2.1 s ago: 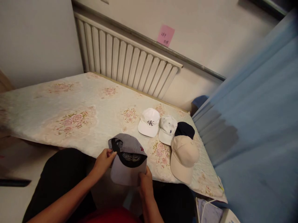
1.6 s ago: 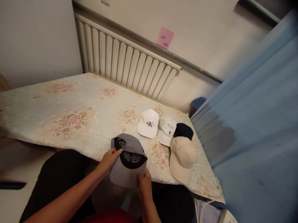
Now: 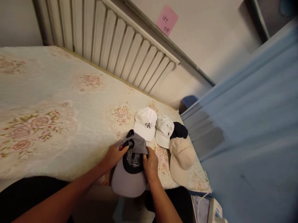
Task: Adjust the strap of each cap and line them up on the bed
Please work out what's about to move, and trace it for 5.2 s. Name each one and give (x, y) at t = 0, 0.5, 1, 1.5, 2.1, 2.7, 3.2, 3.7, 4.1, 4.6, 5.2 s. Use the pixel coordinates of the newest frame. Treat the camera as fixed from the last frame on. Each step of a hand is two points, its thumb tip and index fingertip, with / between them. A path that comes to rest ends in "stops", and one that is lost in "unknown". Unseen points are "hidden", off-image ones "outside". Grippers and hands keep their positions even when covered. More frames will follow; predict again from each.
gray baseball cap: (132, 163) (130, 163) (129, 164) (127, 164) (126, 165) (126, 162) (125, 163) (124, 163) (123, 162) (125, 157) (124, 159)
left hand: (128, 146)/(126, 148) (122, 142)/(120, 144) (121, 141)/(120, 142) (123, 142)/(126, 133) (124, 142)/(126, 143) (106, 124)/(108, 126) (116, 131)/(113, 126) (112, 130)/(112, 129) (108, 127)/(105, 125) (112, 131)/(113, 126) (121, 140)/(119, 141)
right hand: (146, 154)/(146, 146) (151, 147)/(146, 150) (145, 152)/(146, 142) (141, 148)/(137, 143) (143, 146)/(140, 144) (148, 142)/(146, 142) (145, 144)/(143, 143) (144, 145)/(141, 144) (144, 144)/(142, 143) (147, 131)/(145, 130) (134, 133)/(130, 131)

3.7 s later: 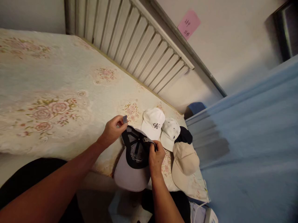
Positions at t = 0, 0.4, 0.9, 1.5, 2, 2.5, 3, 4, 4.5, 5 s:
left hand: (127, 124)/(126, 123) (124, 121)/(122, 119) (128, 126)/(128, 120) (135, 135)/(132, 137) (133, 133)/(132, 135) (134, 138)/(132, 139) (133, 136)/(131, 138) (134, 137)/(132, 139) (135, 138)/(132, 140) (135, 140)/(132, 142)
right hand: (154, 144)/(151, 142) (154, 143)/(152, 142) (159, 131)/(157, 129) (146, 130)/(142, 128) (139, 136)/(136, 129) (135, 140)/(132, 139) (140, 140)/(140, 135) (138, 142)/(140, 136) (135, 144)/(137, 137) (135, 143)/(135, 139)

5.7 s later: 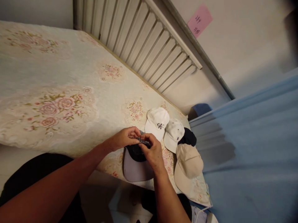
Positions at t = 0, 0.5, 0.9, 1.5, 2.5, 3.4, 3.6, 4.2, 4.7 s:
left hand: (139, 142)/(139, 137) (137, 143)/(141, 140) (136, 144)/(140, 142) (137, 144)/(139, 141) (141, 143)/(138, 145) (140, 144)/(138, 145) (139, 145)/(137, 144) (139, 145)/(142, 138) (130, 136)/(136, 128)
right hand: (140, 143)/(141, 138) (143, 144)/(142, 143) (143, 144)/(142, 147) (144, 147)/(142, 152) (146, 144)/(147, 151) (147, 143)/(148, 151) (147, 143)/(148, 151) (146, 143)/(149, 149) (159, 143)/(160, 138)

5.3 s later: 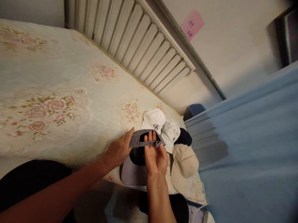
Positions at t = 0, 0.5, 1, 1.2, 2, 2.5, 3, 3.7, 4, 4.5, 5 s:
gray baseball cap: (138, 155) (137, 156) (130, 163) (130, 163) (130, 163) (132, 162) (133, 160) stops
left hand: (132, 142)/(135, 128) (134, 143)/(136, 128) (134, 145)/(139, 142) (134, 145)/(138, 143) (136, 147)/(139, 143) (137, 149)/(141, 142) (135, 147)/(137, 145) (138, 145)/(135, 148) (137, 146)/(133, 147) (137, 149)/(135, 146) (136, 150)/(138, 146)
right hand: (160, 142)/(157, 134) (156, 141)/(154, 135) (141, 145)/(143, 147) (141, 145)/(143, 148) (143, 143)/(144, 146) (143, 143)/(141, 146) (144, 145)/(139, 149) (143, 145)/(140, 150) (143, 145)/(140, 149) (141, 145)/(139, 151) (140, 146)/(141, 153)

